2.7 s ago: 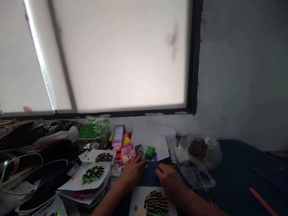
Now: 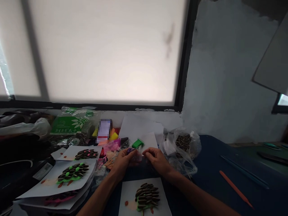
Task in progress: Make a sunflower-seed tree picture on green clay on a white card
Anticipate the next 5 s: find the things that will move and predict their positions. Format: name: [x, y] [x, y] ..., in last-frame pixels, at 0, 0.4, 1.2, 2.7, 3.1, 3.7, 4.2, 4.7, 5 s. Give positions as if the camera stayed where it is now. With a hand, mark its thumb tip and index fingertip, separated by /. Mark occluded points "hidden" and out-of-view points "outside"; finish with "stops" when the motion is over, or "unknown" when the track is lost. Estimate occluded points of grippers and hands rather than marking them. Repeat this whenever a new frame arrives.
left hand: [141, 149]/[137, 152] [140, 149]/[136, 151] [140, 149]/[136, 151] [139, 149]/[135, 152] [139, 150]/[135, 154] [142, 152]/[139, 155] [143, 154]/[139, 157] stops
right hand: [145, 153]/[141, 157] [150, 164]/[146, 165] [150, 158]/[148, 160] unknown

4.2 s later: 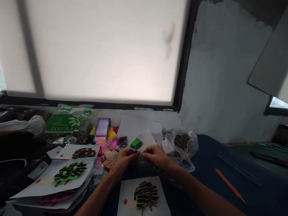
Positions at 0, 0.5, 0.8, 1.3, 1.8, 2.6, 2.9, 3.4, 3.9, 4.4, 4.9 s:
purple clay in clear plastic wrapper: [135, 154] [136, 154] [136, 154] [136, 156] [136, 156] [139, 156] [139, 157] [138, 157] [139, 158] [140, 158] [140, 160]
left hand: [142, 152]/[138, 155] [143, 152]/[138, 155] [143, 153]/[137, 155] [143, 154]/[139, 156] [143, 154]/[139, 156] [140, 146]/[140, 152] [141, 150]/[141, 155] [141, 150]/[140, 154] [141, 150]/[139, 154] [143, 151]/[142, 154] [144, 153]/[143, 150]
right hand: [142, 155]/[142, 159] [142, 154]/[141, 158] [143, 156]/[144, 158] [144, 158]/[143, 158] [141, 158]/[143, 159] [143, 153]/[146, 155] [143, 155]/[146, 155] [146, 152]/[151, 153] [143, 154]/[143, 158] stops

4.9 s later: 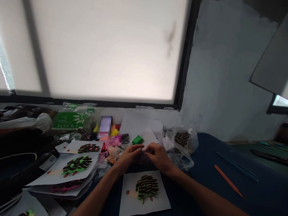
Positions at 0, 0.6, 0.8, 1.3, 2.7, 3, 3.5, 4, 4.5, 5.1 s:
purple clay in clear plastic wrapper: [141, 155] [142, 156] [142, 156] [140, 155] [131, 160] stops
left hand: [145, 149]/[144, 146] [145, 147]/[146, 148] [145, 147]/[145, 149] [146, 152]/[142, 151] [138, 141]/[138, 151] [139, 142]/[138, 152] [138, 142]/[138, 152] [138, 142]/[138, 151] stops
right hand: [145, 153]/[144, 153] [145, 151]/[144, 153] [146, 151]/[144, 152] [145, 150]/[142, 152] [147, 157]/[150, 166] [147, 164]/[146, 165] [145, 162]/[151, 165] [145, 161]/[145, 164] [146, 160]/[147, 163] [146, 162]/[147, 164]

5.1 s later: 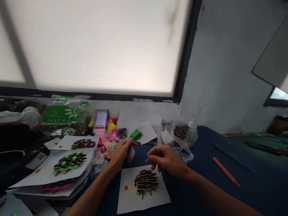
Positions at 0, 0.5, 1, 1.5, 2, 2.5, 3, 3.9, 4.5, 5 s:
tiny ball of purple clay: [148, 158] [149, 155] [147, 163] [146, 161] [144, 168] [142, 171] [141, 172] [143, 169] [143, 173] [144, 172]
right hand: [146, 157]/[147, 159] [146, 156]/[149, 160] [146, 165]/[145, 165] [145, 161]/[149, 167] [144, 169]/[144, 172] [143, 170]/[141, 173] [143, 172]/[141, 173] [145, 169]/[141, 172] [150, 172]/[141, 175] [149, 161]/[145, 165]

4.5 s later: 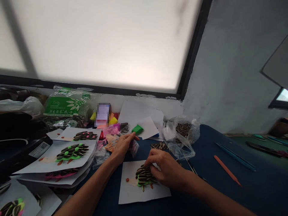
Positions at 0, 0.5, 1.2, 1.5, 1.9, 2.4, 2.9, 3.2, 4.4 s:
purple clay in clear plastic wrapper: [134, 147] [134, 146] [147, 148] [150, 147] [152, 144] [151, 143] [152, 145] stops
left hand: [139, 131]/[138, 140] [140, 131]/[139, 139] [152, 138]/[147, 141] [154, 138]/[149, 141] [154, 136]/[151, 137] [152, 140]/[148, 140] [157, 141]/[152, 145] [159, 144]/[153, 147] [159, 145]/[153, 138]
right hand: [151, 166]/[143, 169] [151, 156]/[147, 160] [153, 149]/[151, 152] [153, 149]/[154, 152] [158, 139]/[161, 146] [156, 141]/[154, 145] [154, 145]/[151, 149] [153, 148]/[151, 148] [154, 148]/[151, 151]

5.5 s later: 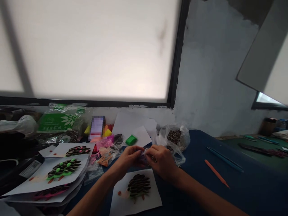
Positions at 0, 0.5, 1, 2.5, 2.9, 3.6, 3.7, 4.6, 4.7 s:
purple clay in clear plastic wrapper: [143, 157] [142, 158] [142, 157] [142, 157] [143, 158] [142, 158] [142, 159] [130, 149] [127, 150]
left hand: [147, 150]/[145, 151] [146, 151]/[143, 153] [145, 159]/[143, 151] [147, 155]/[143, 152] [148, 158]/[147, 154] [146, 157]/[141, 157] [147, 157]/[142, 159] [131, 151]/[131, 146] [130, 146]/[129, 149]
right hand: [147, 155]/[145, 157] [146, 155]/[141, 156] [146, 154]/[144, 157] [145, 157]/[142, 157] [145, 158]/[140, 161] [145, 158]/[143, 161] [145, 159]/[142, 161] [148, 146]/[147, 149] [147, 148]/[146, 150]

